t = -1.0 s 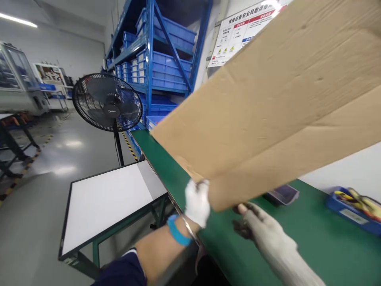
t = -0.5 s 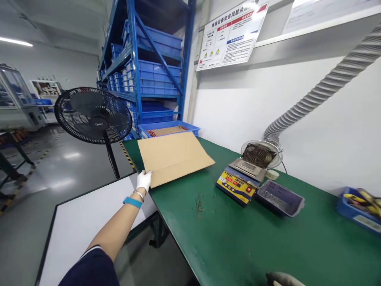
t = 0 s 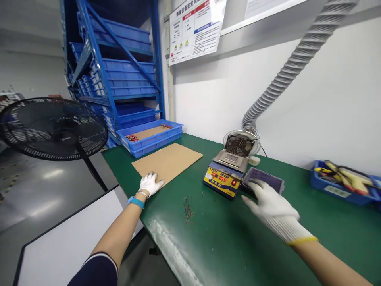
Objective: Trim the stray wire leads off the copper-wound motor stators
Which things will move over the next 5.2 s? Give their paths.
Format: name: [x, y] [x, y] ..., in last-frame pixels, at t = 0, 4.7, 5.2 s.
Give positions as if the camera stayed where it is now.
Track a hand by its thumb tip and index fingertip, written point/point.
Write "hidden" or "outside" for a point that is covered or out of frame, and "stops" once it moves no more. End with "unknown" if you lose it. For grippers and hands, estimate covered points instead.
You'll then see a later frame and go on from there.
left hand: [164, 178]/[160, 174] [189, 173]/[189, 175] [191, 175]/[191, 176]
right hand: [242, 192]/[241, 182] [250, 160]/[252, 159] [245, 158]/[250, 157]

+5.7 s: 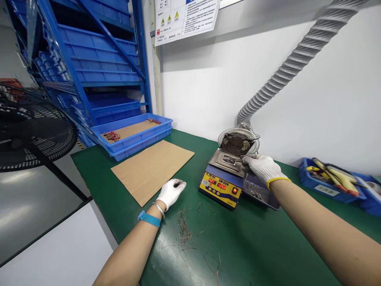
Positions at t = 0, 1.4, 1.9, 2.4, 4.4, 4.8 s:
small metal scraper: hidden [239, 161] [277, 182] [271, 186] hidden hidden

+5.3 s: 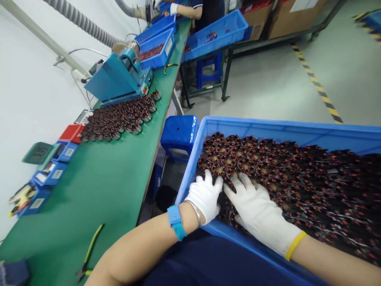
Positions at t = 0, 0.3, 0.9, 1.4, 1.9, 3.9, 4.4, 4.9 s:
bunch of copper-wound stators: [211, 184] [211, 185] [212, 189] [208, 188] [207, 189] [220, 193] [150, 192] outside
bunch of copper-wound stators: [233, 205] [234, 202] [239, 207] [235, 210] [233, 209] [243, 203] [144, 217] [69, 228]
left hand: [217, 205]/[220, 177] [216, 207]/[221, 176] [217, 189]/[219, 180] [216, 197]/[218, 182] [213, 193]/[211, 191] [225, 209]/[217, 193] [156, 204]/[154, 186] [52, 277]/[51, 271]
right hand: [237, 205]/[222, 183] [235, 208]/[223, 182] [238, 201]/[225, 192] [239, 209]/[228, 201] [234, 202]/[224, 186] [244, 207]/[237, 199] unknown

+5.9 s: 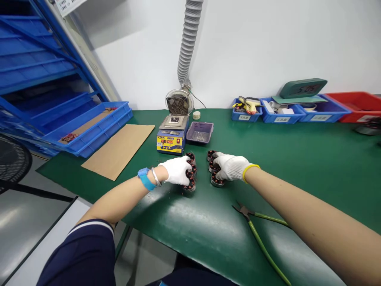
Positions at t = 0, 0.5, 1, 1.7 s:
bunch of copper-wound stators: [190, 172] [213, 161] [265, 208] hidden
bunch of copper-wound stators: [214, 168] [233, 162] [233, 162] hidden
left hand: [190, 183]/[188, 175] [206, 170]/[204, 164] outside unknown

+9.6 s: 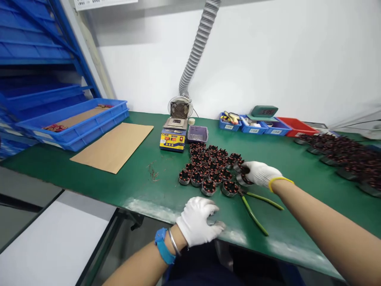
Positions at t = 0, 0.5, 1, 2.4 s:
green-handled cutting pliers: [254, 204] [255, 209] [304, 206] [310, 205]
single copper-wound stator: hidden [236, 160] [239, 160] [283, 229]
left hand: [224, 226]/[217, 211] [227, 222]/[225, 202] [245, 163]/[238, 157] [295, 241]/[277, 216]
right hand: [236, 172]/[238, 169] [253, 214]/[250, 194] [297, 210]/[292, 199] [298, 236]/[291, 232]

